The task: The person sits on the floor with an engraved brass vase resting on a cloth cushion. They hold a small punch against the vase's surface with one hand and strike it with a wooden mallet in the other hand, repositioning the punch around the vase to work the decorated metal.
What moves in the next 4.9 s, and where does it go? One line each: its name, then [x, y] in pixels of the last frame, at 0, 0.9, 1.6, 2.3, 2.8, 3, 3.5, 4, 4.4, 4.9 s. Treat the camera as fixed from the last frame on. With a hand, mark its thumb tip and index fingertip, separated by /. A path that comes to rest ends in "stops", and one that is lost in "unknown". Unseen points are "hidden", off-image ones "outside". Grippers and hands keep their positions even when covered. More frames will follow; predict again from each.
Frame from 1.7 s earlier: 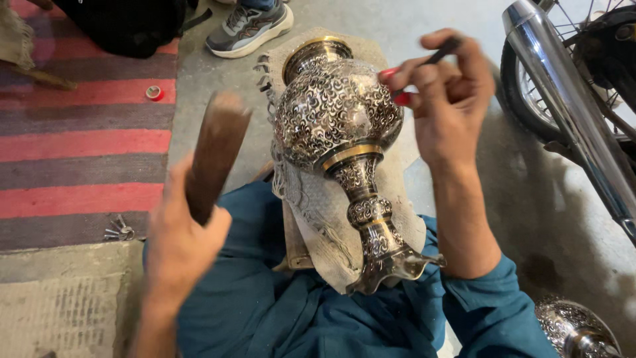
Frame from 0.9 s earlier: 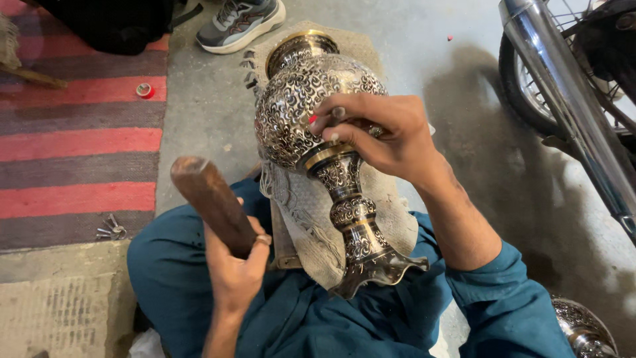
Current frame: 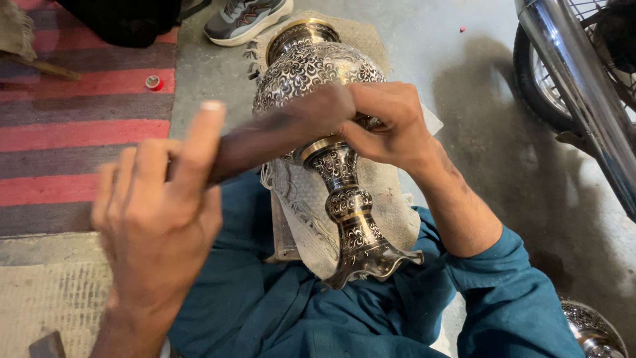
dark wooden mallet stick: [229, 154] [212, 140] [203, 162] [248, 124] [237, 142] [238, 144] [239, 136] [211, 125] [228, 140] [181, 141]
left hand: [202, 172]/[195, 111] [186, 155]/[181, 98] [211, 195]/[168, 112] [210, 169]/[222, 80] [203, 147]/[226, 75] [199, 160]/[222, 71] [190, 157]/[209, 70] [181, 149]/[211, 86] [181, 145]/[193, 77] [182, 160]/[179, 101]
right hand: [329, 118]/[320, 98] [326, 126]/[323, 116] [346, 116]/[342, 94] [347, 120]/[354, 104] [352, 122]/[354, 111] [354, 124]/[351, 108] [357, 125]/[352, 112] [359, 126]/[350, 105] [358, 125]/[350, 107] [363, 124]/[346, 96]

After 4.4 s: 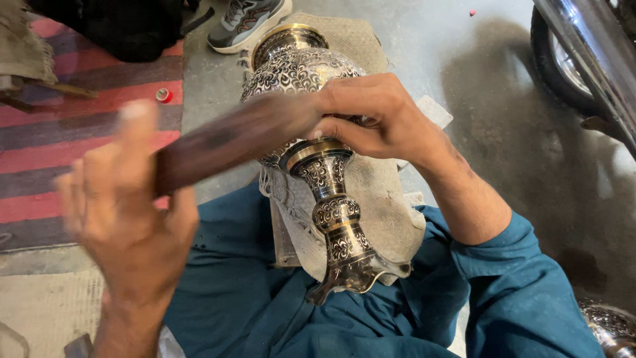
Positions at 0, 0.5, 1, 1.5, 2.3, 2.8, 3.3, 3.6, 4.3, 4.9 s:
dark wooden mallet stick: [199, 154] [160, 157] [171, 148] [198, 155] [179, 157] [186, 156] [143, 149] [181, 155] [194, 154] [210, 203]
small metal punch: [309, 118] [307, 118] [301, 117] hidden hidden [304, 121] [304, 115] [304, 118] [369, 87] [422, 62]
left hand: [163, 160]/[158, 109] [165, 172]/[151, 128] [166, 163]/[156, 120] [157, 167]/[147, 117] [161, 164]/[147, 120] [163, 156]/[156, 113] [182, 177]/[121, 130] [178, 166]/[148, 121] [170, 166]/[144, 117] [224, 232]/[204, 195]
right hand: [311, 133]/[302, 118] [314, 132]/[294, 110] [311, 133]/[291, 110] [309, 134]/[289, 111] [312, 133]/[289, 114] [314, 132]/[291, 113] [308, 131]/[290, 111] [309, 131]/[291, 111] [310, 129]/[289, 111] [416, 70]/[417, 60]

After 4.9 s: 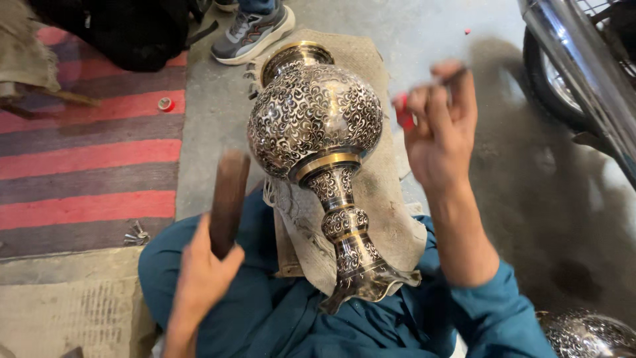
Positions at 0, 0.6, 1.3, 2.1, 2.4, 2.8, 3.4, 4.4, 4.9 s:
dark wooden mallet stick: [226, 214] [233, 269] [233, 269] [233, 269] [233, 258] [219, 230] [203, 166] [158, 146] [158, 126]
small metal punch: [440, 85] [418, 199] [400, 216] [320, 141] [313, 133] [285, 122] [282, 127] [280, 122] [280, 119]
engraved brass vase: [326, 157] [314, 158] stops
left hand: [238, 243]/[218, 206] [379, 331]/[372, 283] [340, 291]/[334, 285] [278, 301]/[270, 267] [242, 263]/[228, 231] [233, 255]/[220, 234] [186, 206]/[156, 157] [150, 156]/[125, 108] [160, 163]/[104, 110]
right hand: [435, 92]/[434, 82] [434, 205]/[432, 183] [402, 235]/[402, 205] [314, 149]/[313, 128] [305, 142]/[303, 123] [279, 133]/[273, 113] [276, 137]/[271, 115] [274, 134]/[267, 116] [273, 129]/[268, 107]

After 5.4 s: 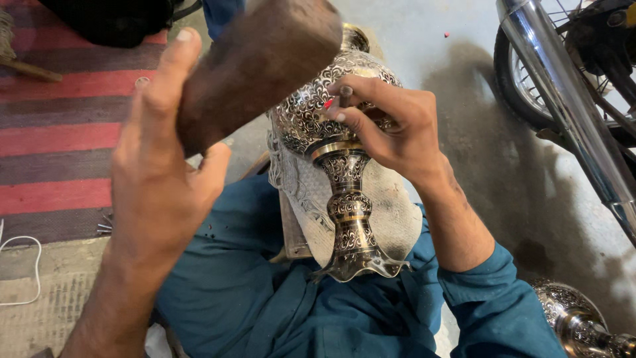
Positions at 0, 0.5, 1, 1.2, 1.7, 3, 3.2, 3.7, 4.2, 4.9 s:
dark wooden mallet stick: [234, 92] [223, 135] [248, 204] [251, 196] [270, 185] [300, 143] [285, 152] [282, 137] [276, 137] [259, 149]
small metal punch: [344, 97] [353, 92] [377, 109] [373, 113] [365, 126] stops
left hand: [207, 125]/[206, 55] [223, 175]/[197, 121] [284, 211]/[259, 187] [285, 210]/[264, 188] [270, 218]/[246, 171] [248, 185]/[260, 128] [234, 165]/[285, 121] [214, 157]/[260, 114] [220, 149]/[259, 97] [224, 164]/[253, 113]
right hand: [336, 110]/[338, 91] [347, 103]/[345, 84] [370, 117]/[375, 102] [368, 124]/[370, 97] [363, 143]/[359, 117] [355, 127]/[360, 118] [354, 129]/[360, 117] [355, 129]/[357, 110] [353, 130]/[358, 114] [354, 132]/[357, 120]

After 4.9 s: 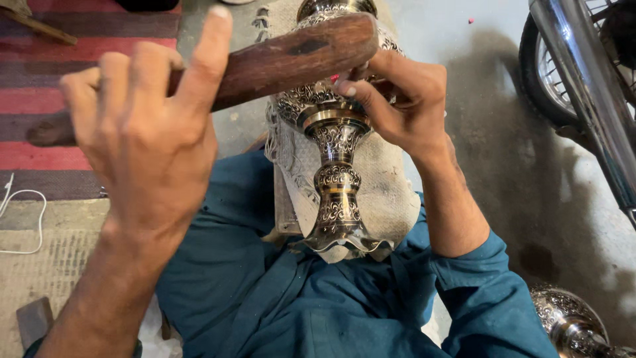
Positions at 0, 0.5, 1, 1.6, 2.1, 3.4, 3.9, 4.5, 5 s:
dark wooden mallet stick: [227, 80] [239, 83] [251, 76] [240, 88] [248, 86] [222, 83] [199, 97] [241, 177] [241, 177]
small metal punch: [356, 75] [354, 75] [352, 76] [350, 76] [348, 76] [348, 74] [410, 33] [397, 167] [431, 166]
engraved brass vase: [335, 116] [335, 116] [335, 116] [335, 116] [335, 116] [335, 116] [335, 116] [335, 116] [334, 99]
left hand: [192, 98]/[215, 28] [197, 101]/[215, 36] [208, 110]/[212, 48] [196, 123]/[204, 59] [205, 101]/[220, 42] [213, 106]/[221, 50] [209, 151]/[180, 93] [333, 265]/[320, 204] [364, 225]/[350, 209]
right hand: [343, 83]/[348, 68] [346, 84]/[345, 65] [346, 88]/[344, 74] [346, 89]/[344, 76] [349, 90]/[339, 71] [349, 89]/[341, 68] [406, 48]/[402, 25] [407, 171]/[408, 154] [441, 176]/[438, 149]

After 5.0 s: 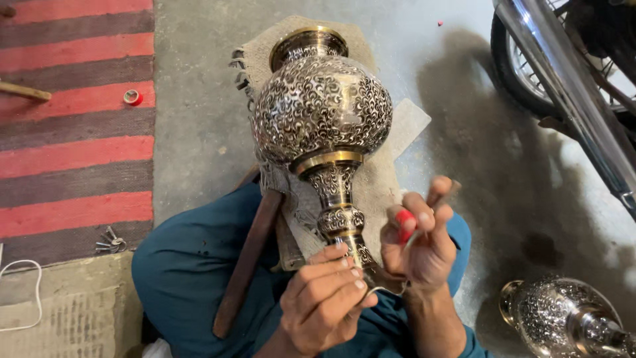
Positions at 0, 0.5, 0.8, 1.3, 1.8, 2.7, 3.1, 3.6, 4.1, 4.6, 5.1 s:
dark wooden mallet stick: [248, 264] [248, 264] [234, 254] [174, 215] [175, 194] [165, 178] [175, 180] [132, 175] [180, 170] [199, 212] [175, 187]
small metal punch: [432, 207] [333, 124] [299, 128] [302, 128] [300, 127] [297, 126] [296, 128] [299, 125] [307, 116] [316, 106] [298, 118]
left hand: [379, 290]/[363, 279] [261, 256]/[233, 226] [253, 276]/[239, 253] [200, 231]/[156, 180] [184, 182]/[168, 136] [167, 169]/[158, 128] [175, 185]/[155, 132] [179, 195]/[129, 136] [164, 170]/[147, 115] [261, 214]/[237, 189] [214, 210]/[165, 164]
right hand: [444, 216]/[436, 190] [332, 143]/[325, 119] [297, 141]/[287, 120] [300, 143]/[294, 119] [300, 143]/[296, 129] [293, 143]/[289, 125] [294, 144]/[286, 125] [295, 137]/[287, 116] [298, 136]/[293, 114] [309, 122]/[302, 104] [294, 133]/[292, 113]

